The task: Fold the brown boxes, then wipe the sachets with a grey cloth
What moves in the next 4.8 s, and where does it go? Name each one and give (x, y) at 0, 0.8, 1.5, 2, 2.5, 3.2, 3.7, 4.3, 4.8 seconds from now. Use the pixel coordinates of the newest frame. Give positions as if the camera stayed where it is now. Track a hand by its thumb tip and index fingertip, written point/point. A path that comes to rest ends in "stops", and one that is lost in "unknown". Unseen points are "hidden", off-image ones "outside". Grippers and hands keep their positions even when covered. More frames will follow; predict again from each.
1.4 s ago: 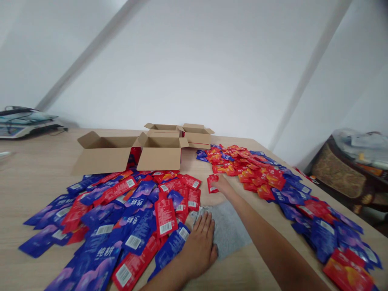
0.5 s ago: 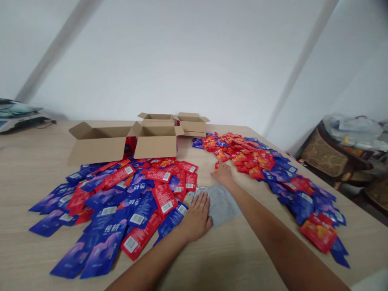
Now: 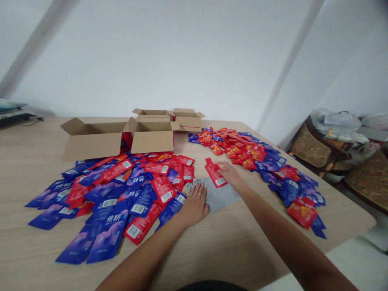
red sachet: (215, 164) (218, 177) (223, 176) (211, 180) (213, 184) (216, 191) (209, 179) (158, 175) (158, 175)
red sachet: hidden hidden hidden hidden hidden hidden hidden (216, 148) (205, 189)

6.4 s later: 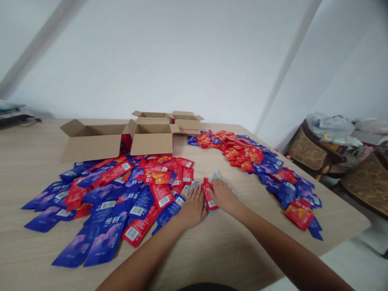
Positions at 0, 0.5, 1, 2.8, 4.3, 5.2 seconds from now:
red sachet: (210, 195) (210, 173) (212, 183) (183, 178) stops
red sachet: hidden hidden hidden hidden (223, 189) (225, 178)
right hand: (208, 189)/(210, 186) (213, 171)/(210, 165) (211, 188)/(208, 180) unknown

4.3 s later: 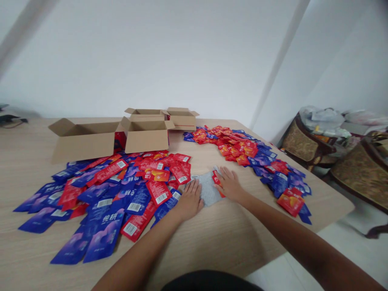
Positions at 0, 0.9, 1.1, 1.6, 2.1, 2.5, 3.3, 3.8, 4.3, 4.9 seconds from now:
red sachet: (219, 183) (220, 171) (208, 189) (209, 170) (210, 187) (211, 168) (169, 189) stops
red sachet: hidden hidden hidden hidden hidden hidden (225, 150) (201, 178) (213, 176) (218, 179)
right hand: (217, 184)/(217, 173) (221, 171)/(218, 173) (207, 192)/(203, 183) (208, 176)/(207, 166) (208, 182)/(209, 174) (208, 168)/(210, 162) (227, 149)/(226, 149) (204, 181)/(209, 179) (217, 177)/(220, 175) (221, 177)/(218, 169)

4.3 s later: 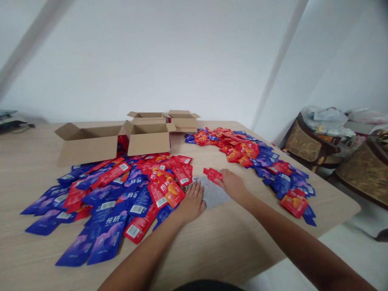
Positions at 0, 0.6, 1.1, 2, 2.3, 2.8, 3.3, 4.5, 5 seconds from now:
grey cloth: (212, 192) (211, 190) (210, 189) (215, 190) (215, 190) (220, 195) (212, 192) (218, 194) (217, 193)
red sachet: (215, 177) (219, 180) (206, 179) hidden hidden hidden hidden hidden hidden
red sachet: hidden hidden hidden (246, 171) (246, 171) (246, 165) (215, 191) (170, 179) (170, 179)
red sachet: hidden hidden hidden hidden hidden hidden hidden (225, 158) (213, 187)
left hand: (203, 203)/(203, 188) (203, 203)/(203, 188) (202, 205)/(212, 195) (202, 205)/(210, 193) (202, 205)/(210, 193) (212, 211)/(214, 194) (213, 212)/(209, 191) (212, 211)/(209, 191) unknown
right hand: (218, 178)/(221, 176) (222, 178)/(219, 170) (207, 183)/(205, 179) (226, 168)/(227, 162) (231, 171)/(233, 167) (249, 158)/(246, 153) (212, 176)/(209, 174) (231, 158)/(228, 164) (213, 189)/(213, 179)

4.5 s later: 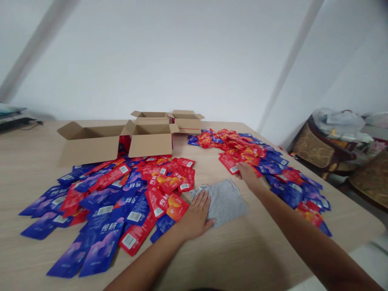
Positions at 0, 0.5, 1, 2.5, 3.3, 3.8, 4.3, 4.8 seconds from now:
red sachet: (230, 163) (216, 195) (216, 195) (226, 185) (217, 173) (216, 189) stops
right hand: (237, 164)/(233, 170) (216, 197)/(216, 185) (216, 198)/(215, 186) (229, 190)/(225, 181) (215, 180)/(216, 173) (221, 183)/(219, 173) unknown

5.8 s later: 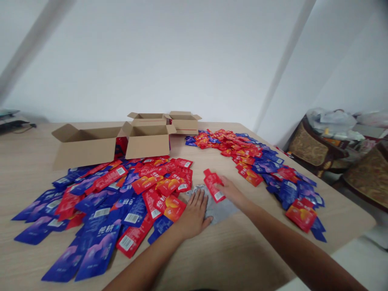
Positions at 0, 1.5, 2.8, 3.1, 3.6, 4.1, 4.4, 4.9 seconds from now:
grey cloth: (217, 205) (218, 201) (220, 201) (220, 200) (214, 202) (210, 203) (215, 202) (216, 199)
red sachet: (215, 186) (229, 179) (166, 174) stops
red sachet: (249, 175) (249, 175) (239, 174) (250, 175) (223, 191) (215, 200) (221, 186) (207, 203)
right hand: (219, 181)/(217, 176) (230, 182)/(231, 181) (244, 178)/(245, 175) (249, 173)/(247, 172) (227, 186)/(228, 187) (213, 190)/(219, 185) (219, 184)/(223, 178) (210, 201)/(205, 191)

